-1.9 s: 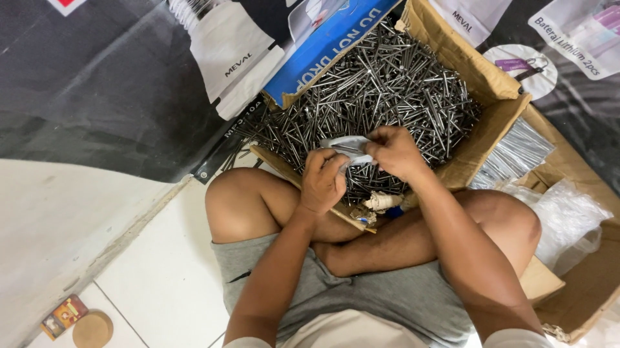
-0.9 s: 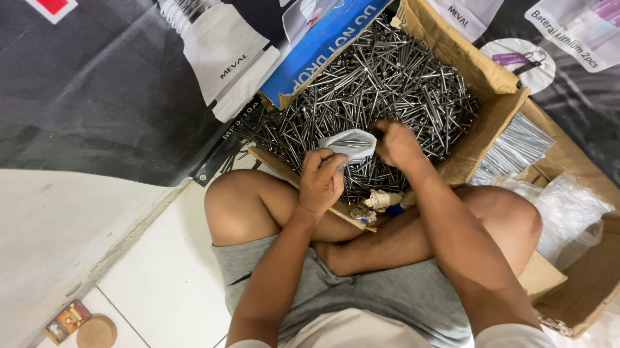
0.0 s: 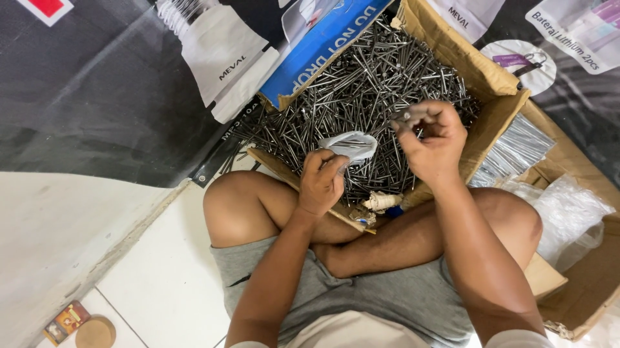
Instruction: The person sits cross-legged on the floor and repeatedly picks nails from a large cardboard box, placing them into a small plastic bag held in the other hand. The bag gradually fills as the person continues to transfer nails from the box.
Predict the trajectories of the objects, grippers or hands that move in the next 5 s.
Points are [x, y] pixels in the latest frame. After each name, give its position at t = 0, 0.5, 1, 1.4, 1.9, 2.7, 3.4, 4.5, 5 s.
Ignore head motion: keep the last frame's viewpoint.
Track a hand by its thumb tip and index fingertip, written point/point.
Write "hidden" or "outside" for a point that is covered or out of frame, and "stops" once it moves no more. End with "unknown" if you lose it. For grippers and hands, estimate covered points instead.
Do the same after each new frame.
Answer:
small bunch of steel nails: [405, 119] [352, 146] [348, 150] hidden hidden hidden hidden hidden hidden
small bunch of steel nails: hidden hidden hidden hidden hidden [382, 118] [401, 111] [351, 139] [353, 143]
right hand: [398, 120]/[413, 106] [360, 149]/[352, 144] [357, 155]/[347, 150] [372, 136]/[366, 130] [379, 144]/[373, 130] [381, 128]/[381, 120] [389, 111]/[404, 97] [359, 149]/[356, 142] [371, 146]/[363, 140]

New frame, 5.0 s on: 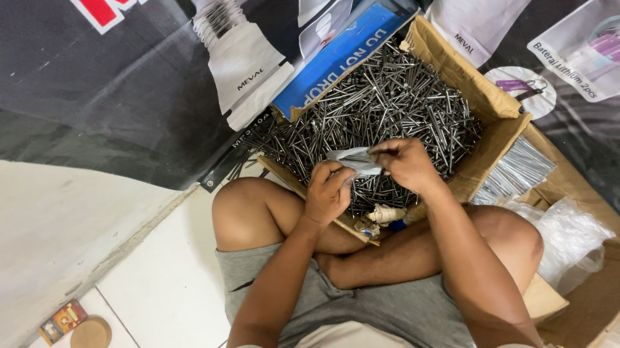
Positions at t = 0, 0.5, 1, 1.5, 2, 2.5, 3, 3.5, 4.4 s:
small clear plastic bag: [356, 162] [356, 163] [357, 164] [357, 162] [358, 163] [361, 163] [355, 164] [342, 162] [347, 160]
left hand: [347, 173]/[352, 173] [345, 175]/[349, 173] [348, 175]/[354, 175] [347, 174]/[352, 174] [345, 175]/[352, 174] [350, 175]/[358, 175] [351, 178]/[356, 176] [340, 165]/[338, 164] [329, 174]/[325, 154]
right hand: [378, 161]/[370, 155] [371, 157]/[380, 137] [376, 163]/[374, 156] [373, 154]/[375, 143] [379, 159]/[380, 148] [384, 164]/[384, 154] [378, 162]/[378, 146] [361, 169]/[358, 164] [362, 165]/[363, 158]

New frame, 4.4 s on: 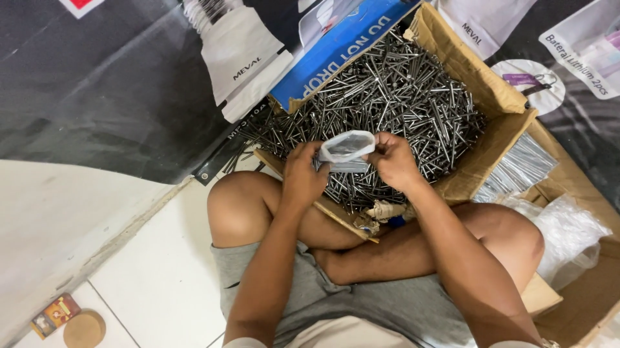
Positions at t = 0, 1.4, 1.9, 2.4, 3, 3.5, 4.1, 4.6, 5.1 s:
small clear plastic bag: [347, 152] [348, 155] [352, 152] [355, 152] [354, 152] [351, 149] [357, 153] [361, 160] [356, 157]
left hand: [328, 166]/[324, 146] [325, 161]/[327, 148] [351, 173]/[348, 153] [340, 159]/[351, 151] [339, 162]/[352, 153] [340, 165]/[351, 158] [344, 167]/[358, 163] [345, 168]/[356, 161] [338, 161]/[349, 159]
right hand: [362, 158]/[363, 150] [372, 153]/[367, 147] [369, 156]/[366, 151] [369, 158]/[365, 151] [387, 158]/[378, 144] [380, 155]/[375, 138] [378, 159]/[373, 149] [378, 151]/[379, 152] [397, 151]/[393, 142]

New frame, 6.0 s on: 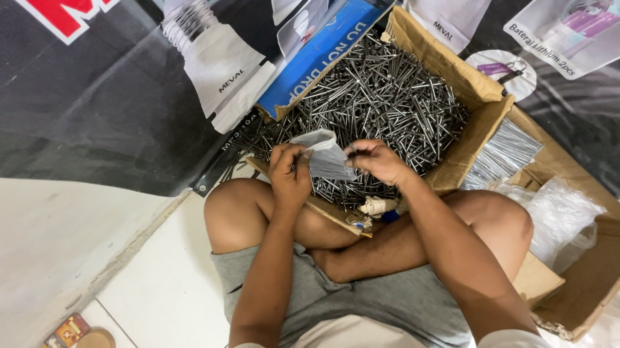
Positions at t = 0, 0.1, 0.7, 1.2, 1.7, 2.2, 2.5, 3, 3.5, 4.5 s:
small clear plastic bag: [325, 156] [325, 156] [326, 153] [329, 156] [334, 155] [339, 155] [342, 156] [335, 161] [337, 161] [339, 165]
small bunch of steel nails: hidden hidden hidden hidden [379, 137] [377, 126] [374, 135] [342, 157] [342, 159] [343, 163]
left hand: [307, 150]/[306, 150] [307, 151]/[306, 151] [313, 157]/[313, 158] [317, 161]/[319, 161] [327, 165]/[334, 161] [327, 170]/[341, 165] [331, 173]/[343, 170] [332, 178]/[340, 177] stops
right hand: [345, 165]/[342, 156] [347, 165]/[344, 155] [347, 158]/[344, 153] [347, 159]/[344, 157] [381, 149]/[368, 127] [372, 129]/[377, 119] [380, 129]/[388, 116] [350, 160]/[347, 157] [358, 164]/[356, 162] [356, 168]/[359, 162]

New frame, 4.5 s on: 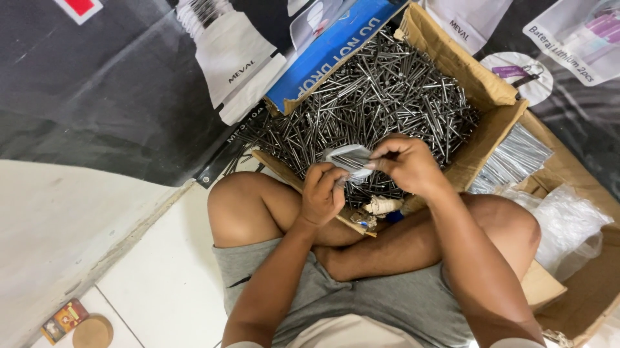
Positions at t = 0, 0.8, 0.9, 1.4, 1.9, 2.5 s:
left hand: [341, 174]/[345, 173] [347, 159]/[328, 151] [339, 156]/[334, 151] [332, 156]/[332, 150] [328, 153]/[329, 148] [329, 152]/[330, 149]
right hand: [367, 167]/[370, 160] [371, 165]/[366, 153] [369, 166]/[364, 157] [368, 160]/[367, 154] [362, 161]/[361, 156] [360, 167]/[358, 155]

